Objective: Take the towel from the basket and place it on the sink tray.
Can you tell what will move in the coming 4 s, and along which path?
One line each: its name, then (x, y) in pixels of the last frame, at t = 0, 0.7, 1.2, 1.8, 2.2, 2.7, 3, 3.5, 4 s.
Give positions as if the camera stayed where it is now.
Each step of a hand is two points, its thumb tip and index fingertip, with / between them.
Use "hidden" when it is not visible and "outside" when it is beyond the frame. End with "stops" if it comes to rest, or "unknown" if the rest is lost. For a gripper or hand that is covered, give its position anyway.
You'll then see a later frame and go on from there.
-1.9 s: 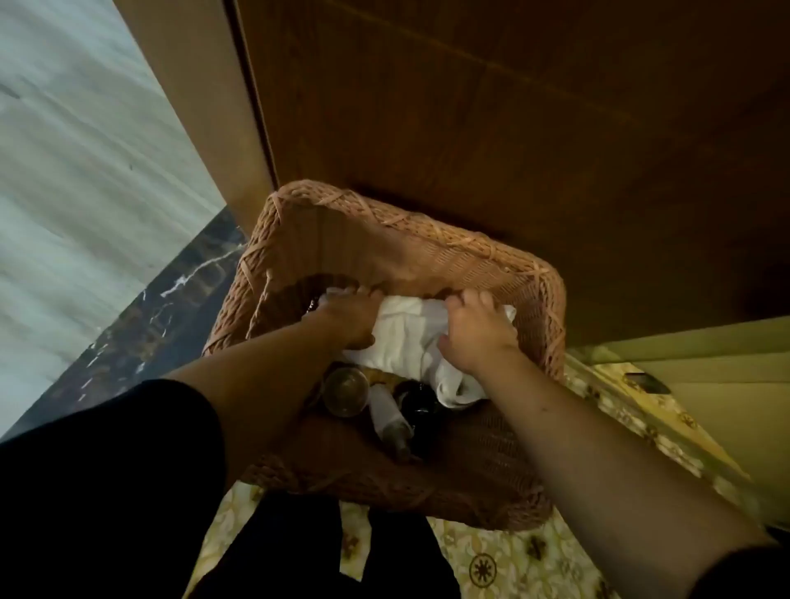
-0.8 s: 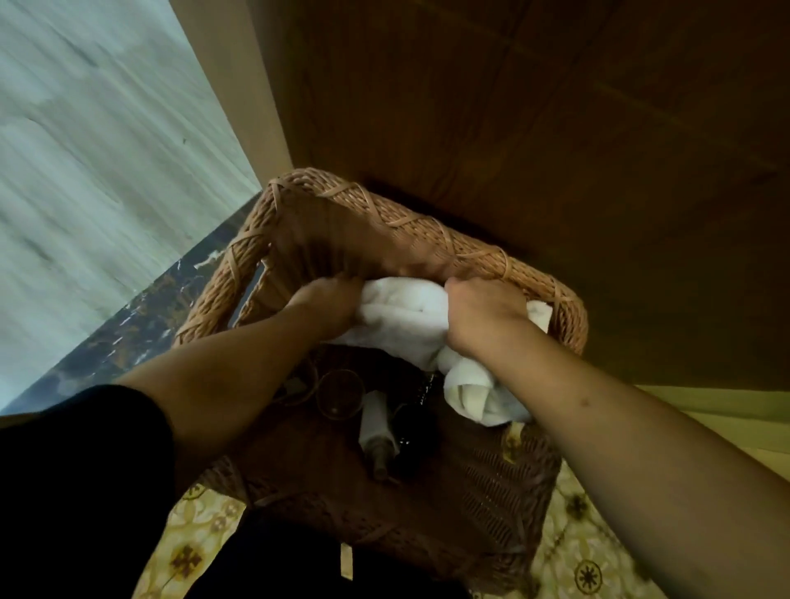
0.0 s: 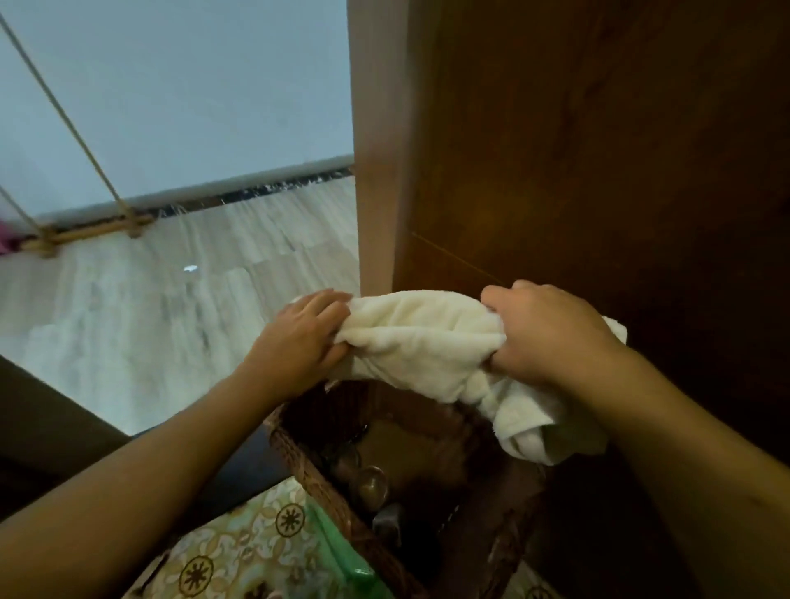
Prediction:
white rolled towel: (442, 353) outside hidden hidden hidden hidden hidden hidden outside
left hand: (356, 341)/(350, 318) outside unknown
right hand: (482, 351)/(487, 320) outside unknown

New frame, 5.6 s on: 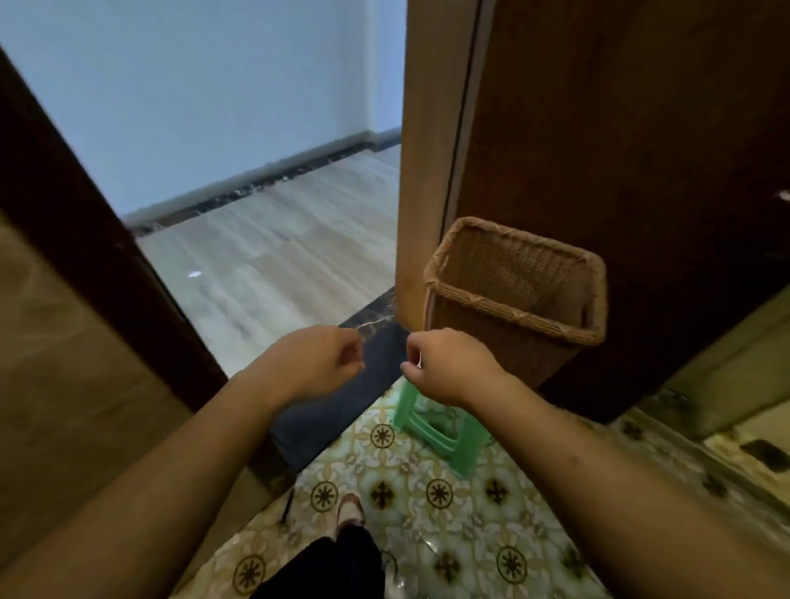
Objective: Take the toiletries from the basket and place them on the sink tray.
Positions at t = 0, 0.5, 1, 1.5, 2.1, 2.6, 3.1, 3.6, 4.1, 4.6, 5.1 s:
white pump bottle: hidden hidden (511, 307) (508, 325) (504, 342) (526, 312) (507, 234) (395, 245) outside outside hidden
dark pump bottle with white label: hidden hidden (526, 342) (526, 342) (520, 351) (541, 304) (529, 232) (424, 230) (147, 547) outside outside
left hand: (363, 362)/(357, 361) (485, 272)/(481, 268) (505, 280)/(493, 282) (527, 332)/(518, 334) (507, 338)/(496, 332) (526, 295)/(519, 297) (505, 217)/(498, 215) (375, 220)/(366, 216) outside outside unknown
right hand: (400, 363)/(413, 365) (523, 285)/(529, 288) (533, 291)/(536, 288) (531, 333)/(525, 334) (524, 339)/(516, 342) (541, 293)/(532, 293) (517, 220)/(519, 217) (397, 200)/(387, 195) (66, 548)/(67, 534) outside unknown

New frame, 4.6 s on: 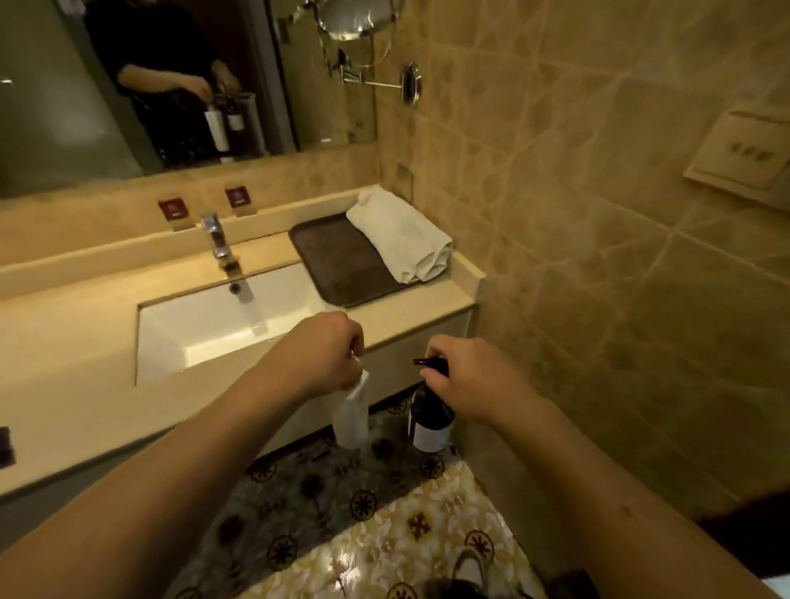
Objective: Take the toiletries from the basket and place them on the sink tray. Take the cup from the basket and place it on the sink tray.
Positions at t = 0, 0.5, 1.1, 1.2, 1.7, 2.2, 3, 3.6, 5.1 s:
white pump bottle: (351, 408) (361, 294) (321, 234) (317, 224) (312, 205) stops
dark pump bottle with white label: (432, 416) (419, 286) (361, 240) (355, 234) (337, 220) (327, 222) stops
left hand: (359, 365)/(362, 354) (361, 258)/(358, 252) (319, 197)/(320, 192) (314, 189)/(314, 183) (306, 170)/(308, 170) (306, 161)/(307, 162) (323, 167)/(318, 166) (442, 271)/(441, 270) unknown
right hand: (422, 367)/(430, 368) (400, 257)/(406, 252) (352, 212)/(352, 207) (346, 205)/(346, 201) (329, 193)/(331, 192) (316, 194)/(319, 193) (344, 199)/(347, 196) (454, 281)/(462, 282) unknown

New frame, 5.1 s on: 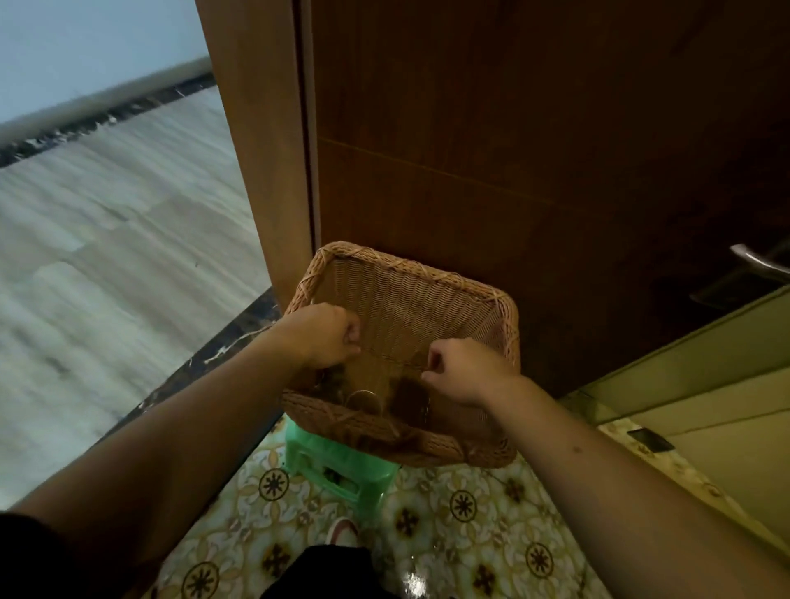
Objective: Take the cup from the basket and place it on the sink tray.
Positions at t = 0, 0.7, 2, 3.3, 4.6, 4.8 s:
clear plastic cup with toothbrush packet: (328, 380) hidden (369, 324) outside hidden hidden
empty clear plastic cup: (364, 403) (364, 403) (407, 321) outside hidden hidden
left hand: (358, 346)/(351, 347) (355, 376)/(350, 374) (365, 301)/(357, 300) unknown
right hand: (422, 373)/(431, 371) (381, 384)/(379, 378) (406, 294)/(405, 300) outside unknown

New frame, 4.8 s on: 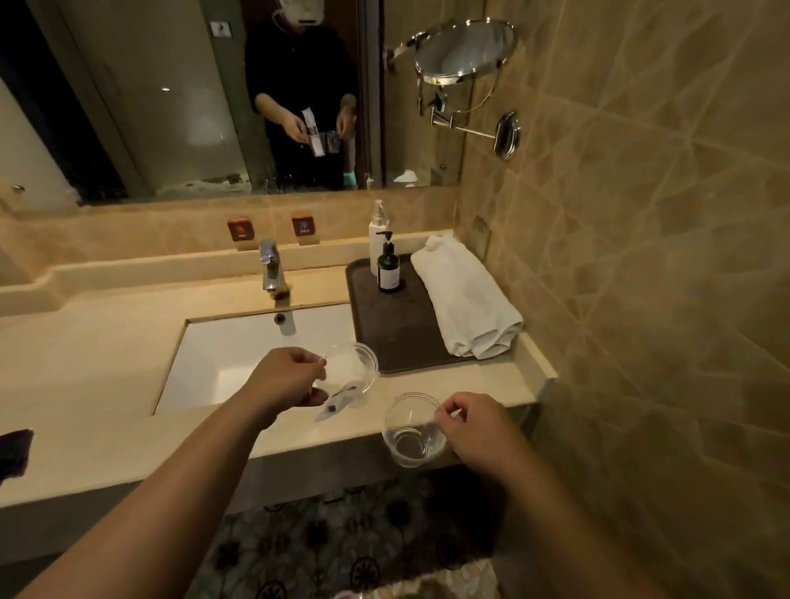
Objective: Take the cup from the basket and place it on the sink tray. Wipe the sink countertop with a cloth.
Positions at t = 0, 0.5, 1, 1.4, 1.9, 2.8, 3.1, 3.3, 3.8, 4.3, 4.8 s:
clear plastic cup with toothbrush packet: (348, 373) (379, 297) (389, 292) (397, 294) (399, 292) (399, 293) (399, 293) (399, 293) (399, 293) (399, 293) hidden
empty clear plastic cup: (415, 430) (416, 351) (406, 339) (406, 341) (407, 344) (409, 329) (407, 325) (407, 325) (407, 325) (407, 325) hidden
dark cleaning cloth: (12, 455) (12, 455) (12, 455) (12, 455) (12, 455) (12, 455) (12, 455) (12, 455) (12, 455) (12, 455) outside
left hand: (324, 374)/(328, 367) (363, 292)/(364, 293) (375, 293)/(376, 292) (383, 293)/(384, 292) (388, 292)/(389, 290) (368, 307)/(363, 309) (333, 326)/(327, 327) (290, 357)/(284, 359) (141, 476)/(126, 483) outside outside
right hand: (436, 411)/(439, 423) (424, 325)/(424, 334) (413, 311)/(413, 319) (418, 313)/(417, 318) (419, 315)/(419, 319) (412, 306)/(417, 307) (377, 309)/(382, 316) (347, 335)/(354, 340) (258, 423)/(266, 426) (132, 454)/(145, 453) outside

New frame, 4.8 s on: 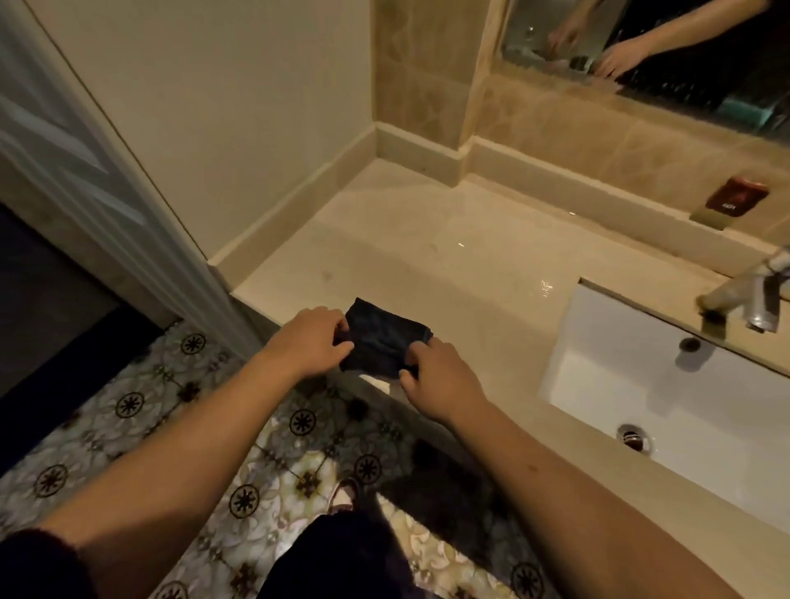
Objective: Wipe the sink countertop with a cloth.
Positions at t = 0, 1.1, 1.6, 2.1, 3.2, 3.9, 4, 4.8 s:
dark cleaning cloth: (380, 341) (500, 369) (510, 339) (423, 285) (432, 255) (522, 301) (506, 280) (518, 301)
left hand: (353, 343)/(345, 333) (402, 315)/(392, 237) (383, 296)/(399, 232) (381, 288)/(383, 225) unknown
right hand: (403, 370)/(410, 364) (484, 352)/(506, 333) (486, 306)/(520, 302) (398, 258)/(409, 241) (405, 223)/(426, 214) (493, 273)/(517, 268) (477, 252)/(499, 245) (487, 278)/(507, 269)

